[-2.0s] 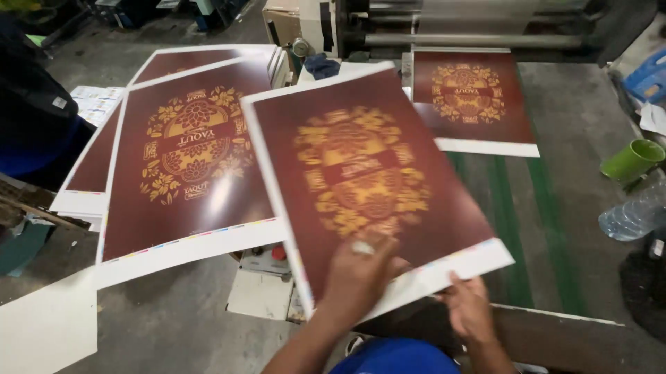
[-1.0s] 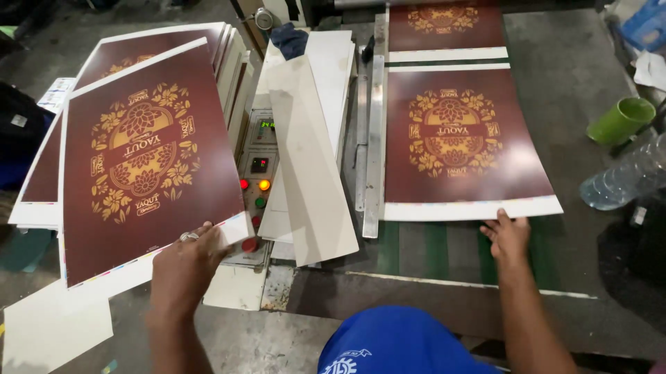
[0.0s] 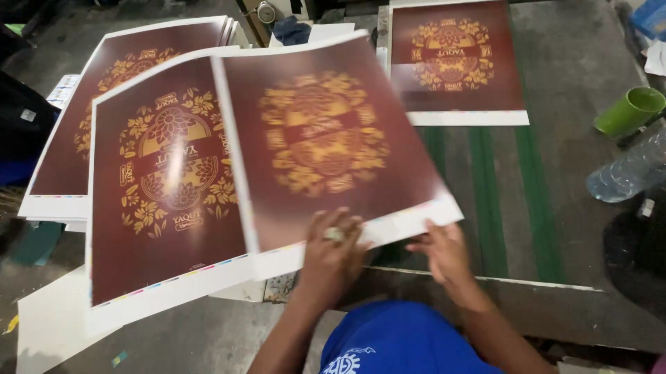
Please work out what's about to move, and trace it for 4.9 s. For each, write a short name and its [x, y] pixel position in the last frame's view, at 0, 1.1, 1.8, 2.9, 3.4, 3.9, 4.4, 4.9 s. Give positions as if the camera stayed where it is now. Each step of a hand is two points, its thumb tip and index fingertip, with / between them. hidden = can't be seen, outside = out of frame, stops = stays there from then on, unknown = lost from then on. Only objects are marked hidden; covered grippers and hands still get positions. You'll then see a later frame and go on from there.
maroon sheet with gold print: [325, 133] [456, 121] [430, 69] [430, 69] [430, 69] hidden hidden hidden
maroon sheet with gold print: [177, 161] [165, 148] [249, 170] [464, 173] [452, 118] [453, 60] stops
maroon sheet with gold print: [117, 73] [117, 73] [117, 73] [117, 73] [124, 133] [269, 182] [407, 162] [468, 167]
left hand: [367, 244]/[361, 226] [242, 260]/[235, 240] [362, 257]/[351, 239] [183, 228]/[151, 226] [139, 226]/[141, 251] [397, 238]/[386, 247] [183, 217]/[160, 214] [169, 216]/[140, 217]
right hand: [429, 221]/[425, 212] [524, 214]/[518, 212] [402, 226]/[396, 215] [543, 285]/[556, 274] [510, 205]/[507, 200] [377, 272]/[375, 252] [488, 257]/[493, 248] [536, 277]/[547, 269]

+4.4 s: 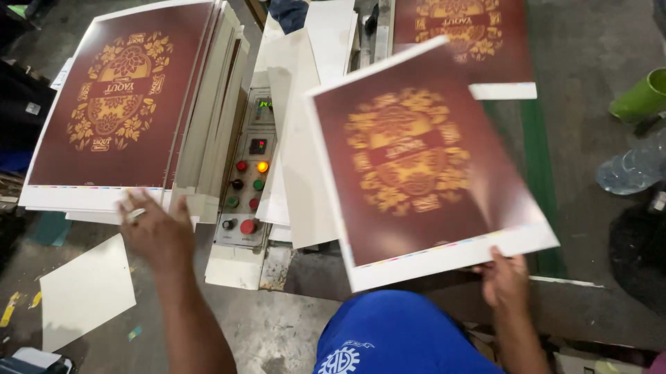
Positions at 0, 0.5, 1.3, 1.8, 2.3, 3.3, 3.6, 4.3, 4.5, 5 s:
maroon sheet with gold print: [408, 151] [472, 158] [458, 66] [458, 66] [458, 66] [458, 66] hidden hidden hidden hidden
maroon sheet with gold print: [120, 91] [120, 91] [126, 101] [193, 124] [401, 137] [468, 96] [469, 50] stops
maroon sheet with gold print: hidden hidden hidden [101, 192] [173, 120] [148, 137] [172, 120] [399, 148] [457, 161] [475, 139]
maroon sheet with gold print: hidden hidden hidden hidden hidden [233, 174] [233, 174] [150, 121] [149, 129] [148, 140]
left hand: [182, 204]/[159, 200] [168, 203]/[139, 203] [166, 204]/[158, 222] [312, 207]/[305, 205] [302, 208]/[280, 186] [195, 221]/[197, 219] [264, 215]/[260, 207] [265, 221]/[241, 195] [230, 218]/[207, 195] [228, 235]/[213, 217]
right hand: [493, 247]/[498, 238] [542, 268]/[554, 260] [483, 235]/[486, 224] [365, 245]/[355, 224] [496, 252]/[499, 244] [517, 186]/[510, 184] [436, 210]/[431, 198] [507, 247]/[512, 231] [554, 266]/[558, 260] [557, 232]/[564, 221]

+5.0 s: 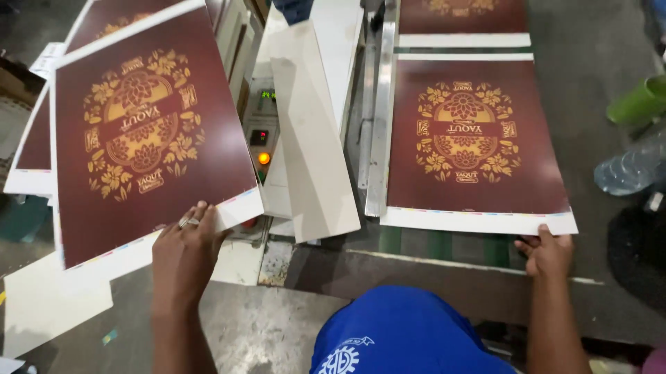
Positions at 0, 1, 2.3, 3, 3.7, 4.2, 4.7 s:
maroon sheet with gold print: [468, 132] [439, 58] [439, 58] hidden hidden hidden hidden
maroon sheet with gold print: [143, 125] [296, 132] [469, 107] [479, 26] [479, 26] [479, 26] hidden
maroon sheet with gold print: hidden [114, 134] [129, 126] [296, 121] [477, 161] [470, 131] [454, 14]
maroon sheet with gold print: hidden hidden [214, 176] [214, 176] [137, 127] [134, 135] [142, 144]
left hand: [225, 227]/[209, 208] [371, 251]/[358, 223] [157, 234]/[151, 227] [385, 243]/[375, 219] [220, 214]/[215, 203] [232, 226]/[226, 211] [248, 218]/[241, 207]
right hand: [544, 222]/[550, 212] [430, 215]/[428, 202] [523, 208]/[523, 204] [425, 206]/[420, 197] [555, 274]/[561, 266] [533, 229]/[538, 219] [453, 208]/[451, 196]

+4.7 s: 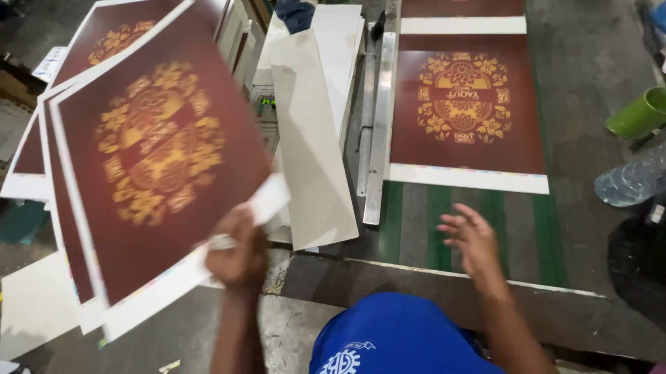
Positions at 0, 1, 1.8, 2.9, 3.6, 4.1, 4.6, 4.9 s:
maroon sheet with gold print: [159, 143] [457, 151] [474, 130] [464, 27] [464, 27] [464, 27] hidden hidden
maroon sheet with gold print: [71, 234] [140, 137] [153, 148] [316, 125] [500, 167] [478, 106] [476, 54] [476, 54]
maroon sheet with gold print: hidden hidden [259, 185] [259, 185] [152, 147] [145, 154] [193, 135] [281, 127]
left hand: [256, 219]/[250, 208] [234, 229]/[223, 202] [220, 235]/[216, 222] [340, 237]/[330, 217] [235, 217]/[233, 209] [237, 229]/[232, 215] [324, 218]/[323, 208] [390, 252]/[379, 222]
right hand: [460, 218]/[458, 206] [553, 262]/[556, 254] [546, 225]/[551, 217] [465, 209]/[463, 197] [587, 282]/[596, 273] [541, 186]/[542, 181] [416, 213]/[408, 196] [428, 205]/[422, 193]

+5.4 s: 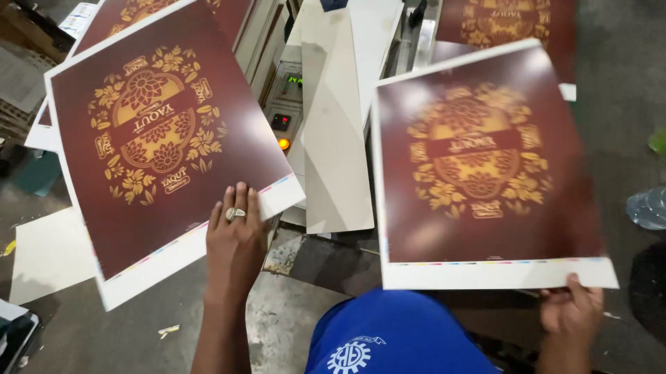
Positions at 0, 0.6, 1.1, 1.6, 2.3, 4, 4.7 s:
maroon sheet with gold print: [479, 151] [515, 142] [519, 73] [519, 73] [519, 73] hidden hidden
maroon sheet with gold print: [156, 125] [162, 137] [149, 137] [289, 125] [505, 167] hidden outside
maroon sheet with gold print: hidden hidden [256, 160] [256, 160] [163, 131] hidden [461, 136]
left hand: [261, 216]/[249, 189] [259, 226]/[253, 205] [216, 211]/[210, 200] [403, 257]/[396, 228] [262, 205]/[255, 194] [272, 175]/[271, 168] [176, 130]/[149, 123]
right hand: [571, 274]/[576, 267] [571, 253]/[583, 244] [526, 204]/[532, 200] [422, 220]/[413, 208] [593, 290]/[601, 282] unknown

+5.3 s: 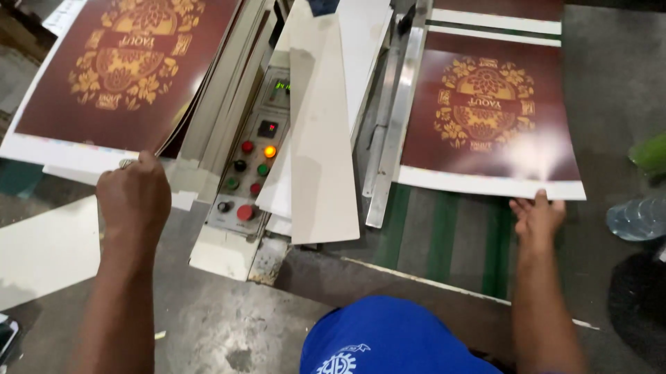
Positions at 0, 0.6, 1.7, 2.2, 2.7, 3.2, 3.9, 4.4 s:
maroon sheet with gold print: [486, 102] [510, 71] [510, 71] [510, 71] hidden hidden hidden hidden
maroon sheet with gold print: [135, 52] [211, 120] [483, 152] [489, 26] stops
maroon sheet with gold print: hidden [89, 88] [89, 88] [106, 68] [195, 120] [371, 132] [479, 142] [479, 100]
maroon sheet with gold print: hidden hidden hidden hidden [49, 100] [49, 100] [49, 100] [114, 89]
left hand: [146, 170]/[146, 176] [318, 221]/[310, 235] [161, 180]/[140, 185] [121, 175]/[122, 184] [317, 200]/[308, 208] [270, 197]/[264, 189] [162, 182]/[151, 173] [132, 171]/[118, 183]
right hand: [542, 189]/[547, 182] [386, 241]/[382, 219] [528, 251]/[535, 243] [507, 206]/[516, 200] [370, 239]/[365, 215] [466, 243]/[467, 233] [528, 242]/[528, 238] [495, 226]/[502, 217]

